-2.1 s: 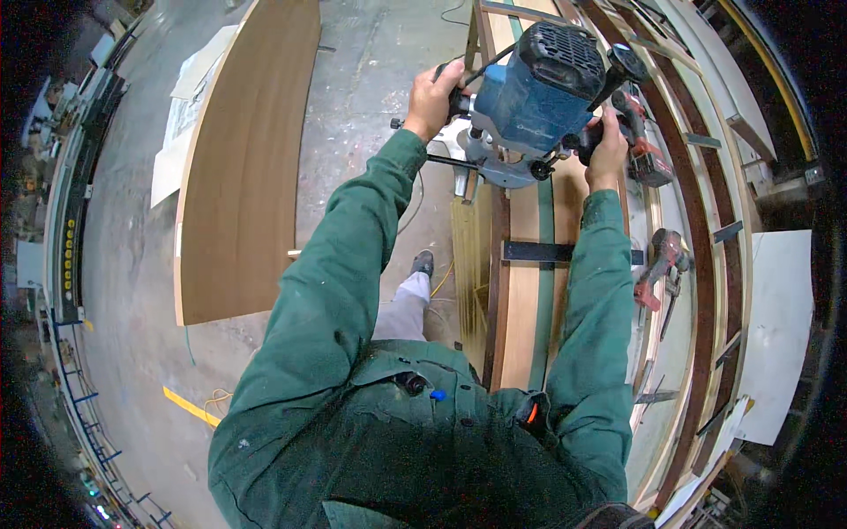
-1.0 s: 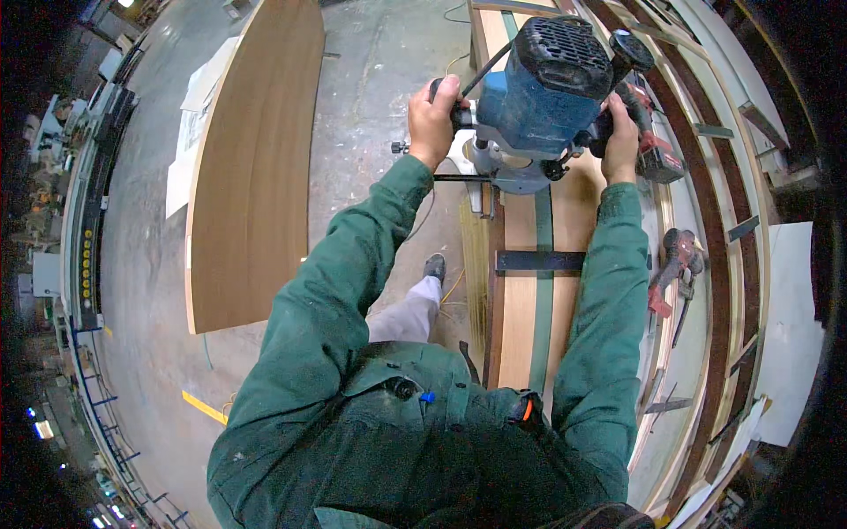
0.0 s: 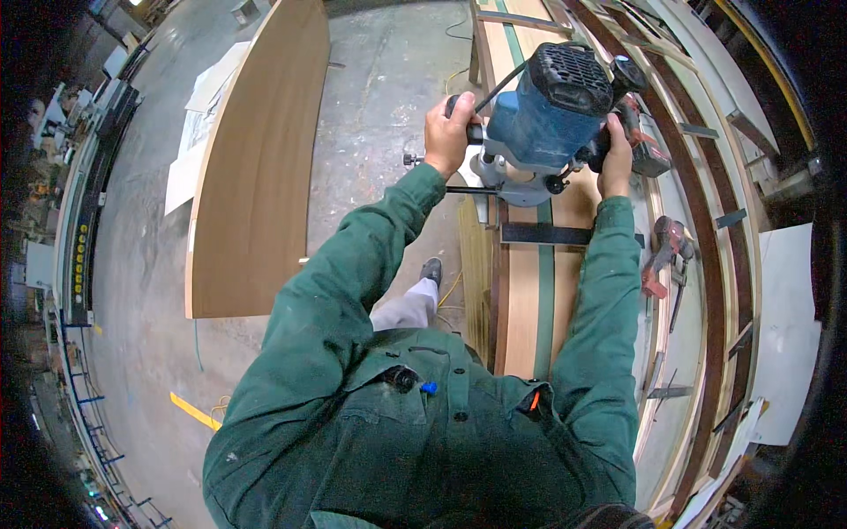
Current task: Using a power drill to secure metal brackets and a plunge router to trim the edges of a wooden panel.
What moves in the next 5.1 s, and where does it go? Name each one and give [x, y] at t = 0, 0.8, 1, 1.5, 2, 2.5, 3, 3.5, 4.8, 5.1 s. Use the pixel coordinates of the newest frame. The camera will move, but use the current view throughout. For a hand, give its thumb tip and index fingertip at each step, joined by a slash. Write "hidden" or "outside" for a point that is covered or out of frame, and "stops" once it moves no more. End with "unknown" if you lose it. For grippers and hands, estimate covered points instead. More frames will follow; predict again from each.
blue plunge router: [549, 126] [552, 139] [553, 137] [548, 134] [546, 135] [546, 128] [542, 116] [540, 108] [548, 121] [547, 126]
left hand: [468, 95]/[472, 119] [471, 108]/[476, 130] [470, 107]/[476, 129] [466, 100]/[471, 121] [465, 94]/[471, 117] [467, 89]/[468, 112] [465, 82]/[471, 104] [466, 73]/[470, 93] [473, 90]/[477, 111] [470, 96]/[475, 114]
right hand: [617, 115]/[599, 126] [622, 130]/[607, 135] [621, 130]/[607, 135] [623, 137]/[603, 147] [622, 144]/[598, 155] [618, 135]/[594, 144] [614, 123]/[592, 132] [612, 112]/[590, 125] [620, 120]/[600, 130] [621, 126]/[600, 137]

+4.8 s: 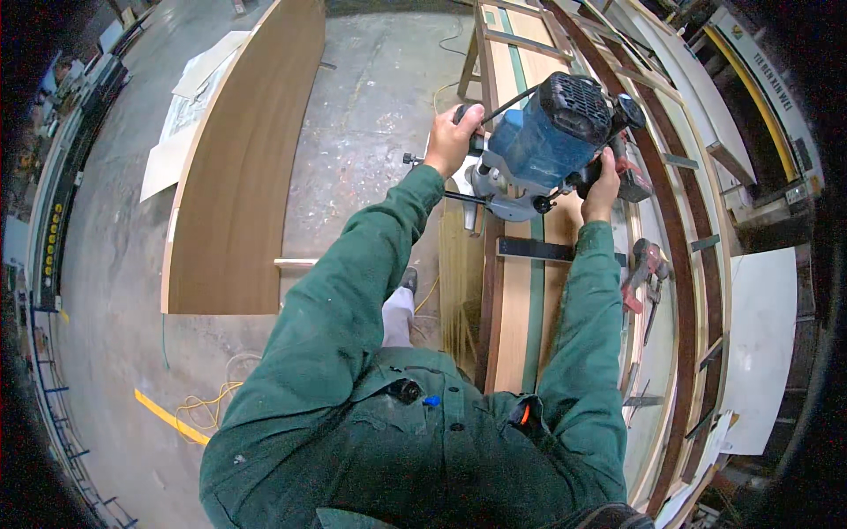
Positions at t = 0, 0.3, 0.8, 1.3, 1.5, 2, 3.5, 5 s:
blue plunge router: [545, 144] [544, 149] [544, 154] [544, 142] [545, 138] [540, 127] [542, 146] [545, 155]
left hand: [479, 108]/[479, 128] [476, 113]/[476, 131] [476, 115]/[477, 131] [478, 105]/[479, 120] [479, 100]/[480, 117] [475, 88]/[475, 108] [475, 106]/[475, 126] [475, 116]/[474, 138]
right hand: [612, 149]/[591, 155] [613, 155]/[591, 163] [614, 161]/[592, 169] [609, 149]/[587, 157] [611, 143]/[588, 151] [605, 133]/[583, 144] [610, 156]/[586, 165] [611, 163]/[588, 171]

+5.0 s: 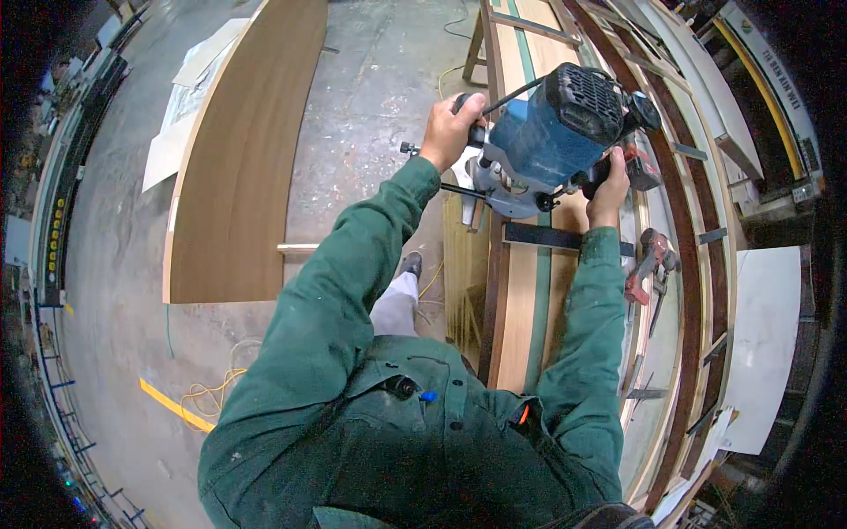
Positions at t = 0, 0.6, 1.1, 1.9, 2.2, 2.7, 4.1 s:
blue plunge router: [553, 138] [550, 114] [551, 107] [554, 134] [562, 145] [554, 133] [552, 108]
left hand: [480, 96]/[479, 119] [483, 75]/[485, 92] [483, 71]/[481, 92] [483, 96]/[483, 118] [490, 105]/[488, 128] [481, 93]/[480, 116] [483, 71]/[485, 91]
right hand: [621, 149]/[597, 156] [618, 122]/[597, 130] [616, 109]/[596, 119] [623, 137]/[603, 142] [628, 150]/[610, 154] [622, 140]/[600, 147] [616, 108]/[597, 118]

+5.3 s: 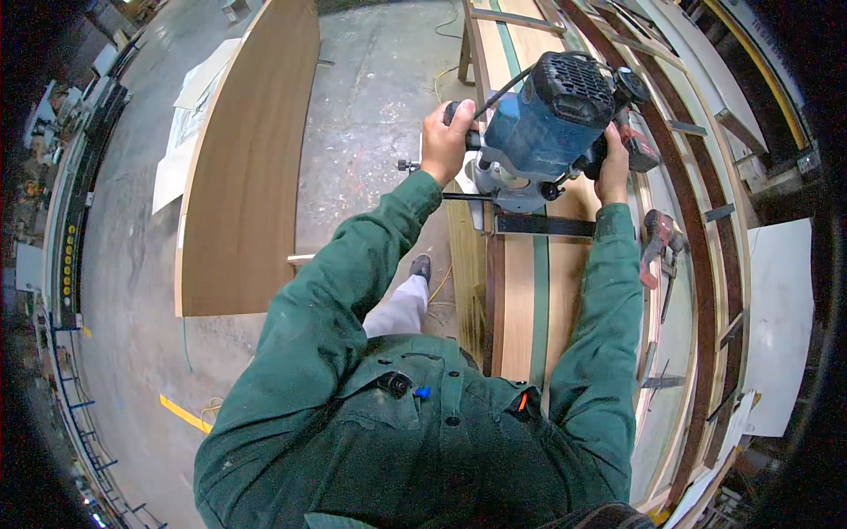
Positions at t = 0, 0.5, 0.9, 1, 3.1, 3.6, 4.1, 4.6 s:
blue plunge router: [548, 131] [549, 136] [541, 135] [538, 134] [408, 92] [449, 363] [480, 464] [510, 514]
left hand: [469, 104]/[470, 123] [472, 110]/[473, 127] [463, 103]/[464, 124] [460, 100]/[462, 123] [414, 76]/[428, 71] [459, 303]/[492, 291] [468, 347]/[504, 334] [451, 469]/[467, 459]
right hand: [613, 123]/[596, 131] [615, 129]/[599, 139] [615, 134]/[595, 146] [614, 137]/[592, 150] [525, 154]/[537, 167] [487, 477]/[497, 467] outside outside

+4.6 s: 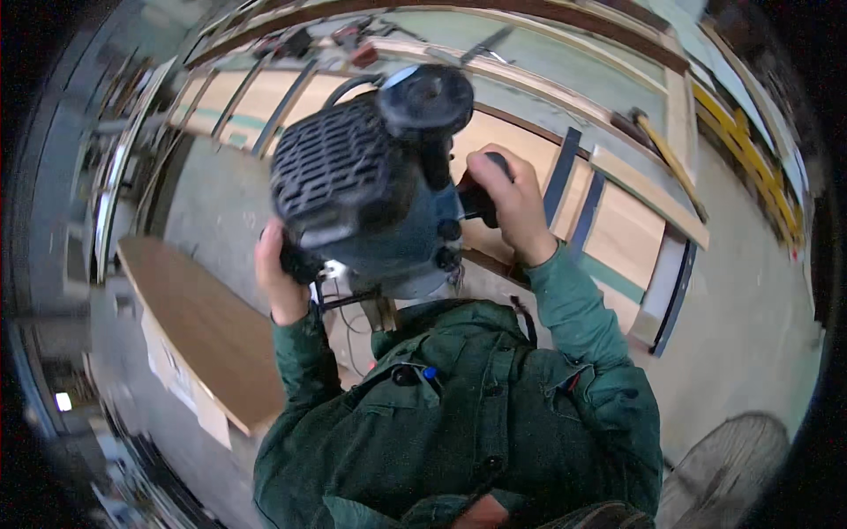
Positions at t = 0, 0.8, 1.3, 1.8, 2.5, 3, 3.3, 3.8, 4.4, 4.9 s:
blue plunge router: [377, 205] [415, 212] [418, 210] [421, 204] [429, 208] [432, 212] [430, 213] [420, 208] [407, 200] [400, 194]
left hand: [267, 232]/[285, 222] [329, 265]/[356, 271] [340, 277]/[369, 280] [352, 282]/[377, 281] [362, 286]/[383, 287] [368, 292]/[390, 288] [368, 290]/[389, 287] [357, 281]/[378, 278] [345, 269]/[365, 268] [340, 264]/[361, 262]
right hand: [473, 162]/[469, 180] [461, 127]/[469, 153] [445, 120]/[457, 149] [447, 119]/[458, 147] [454, 122]/[460, 151] [459, 125]/[463, 153] [459, 124]/[461, 152] [451, 121]/[454, 144] [438, 116]/[439, 139] [430, 110]/[434, 134]

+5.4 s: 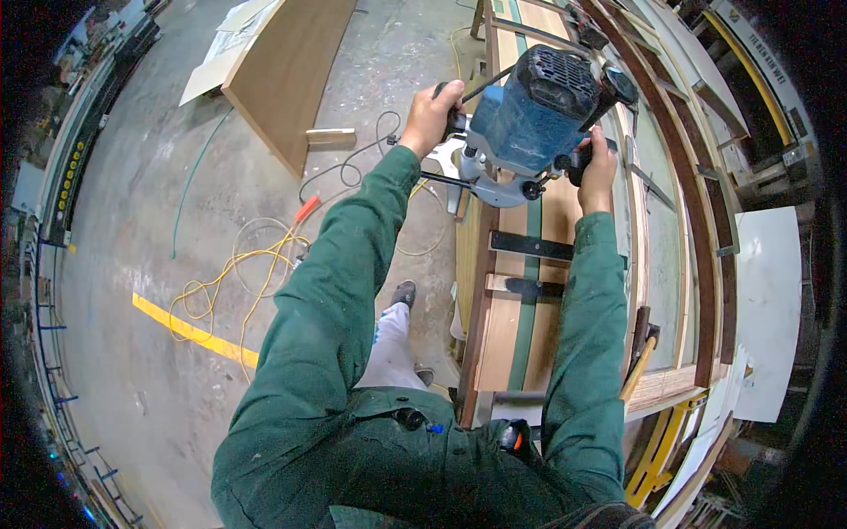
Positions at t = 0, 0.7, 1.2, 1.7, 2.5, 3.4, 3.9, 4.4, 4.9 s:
left hand: [459, 84]/[459, 106] [456, 91]/[456, 119] [455, 97]/[453, 124] unknown
right hand: [600, 129]/[580, 145] [602, 138]/[582, 156] [602, 144]/[581, 162] [602, 144]/[580, 162] [601, 139]/[581, 152] [597, 127]/[577, 141] [598, 124]/[576, 138] [598, 121]/[577, 136] [600, 116]/[580, 132]

